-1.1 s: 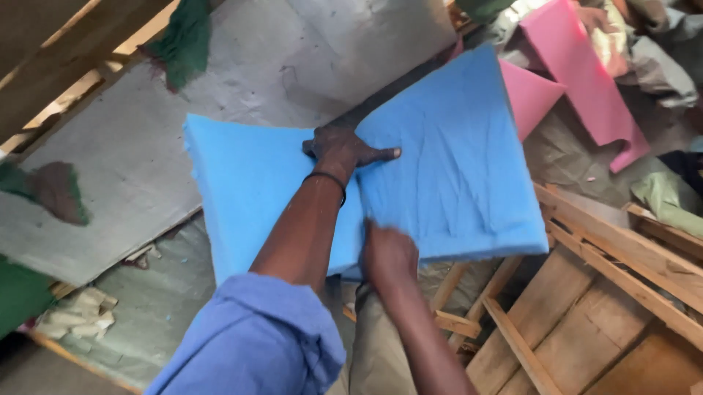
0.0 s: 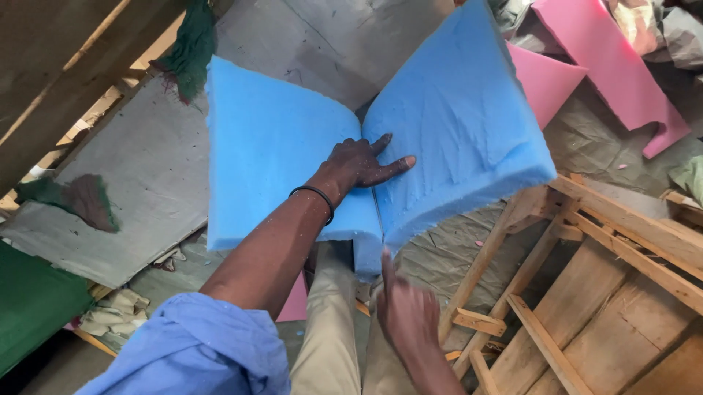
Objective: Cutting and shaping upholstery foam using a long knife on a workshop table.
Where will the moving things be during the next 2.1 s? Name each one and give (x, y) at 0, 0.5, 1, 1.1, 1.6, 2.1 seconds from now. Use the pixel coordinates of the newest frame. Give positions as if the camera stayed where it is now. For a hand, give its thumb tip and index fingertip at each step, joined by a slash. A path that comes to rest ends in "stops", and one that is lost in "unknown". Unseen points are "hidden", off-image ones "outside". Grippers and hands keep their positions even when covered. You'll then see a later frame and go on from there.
blue foam block: (371, 159) (375, 150) (380, 147) (380, 151) (374, 156) (370, 157)
long knife: (381, 228) (385, 239) (397, 222) (391, 202) (372, 203) (367, 213)
left hand: (412, 158)/(389, 132) (419, 148)/(390, 127) (401, 145)/(373, 133) (408, 146)/(368, 145) (407, 144)/(359, 143) (408, 145)/(353, 143)
right hand: (386, 287)/(387, 243) (390, 301)/(388, 261) (403, 292)/(405, 252) (394, 260)/(396, 226) (380, 238)/(376, 221) (375, 259)/(372, 234)

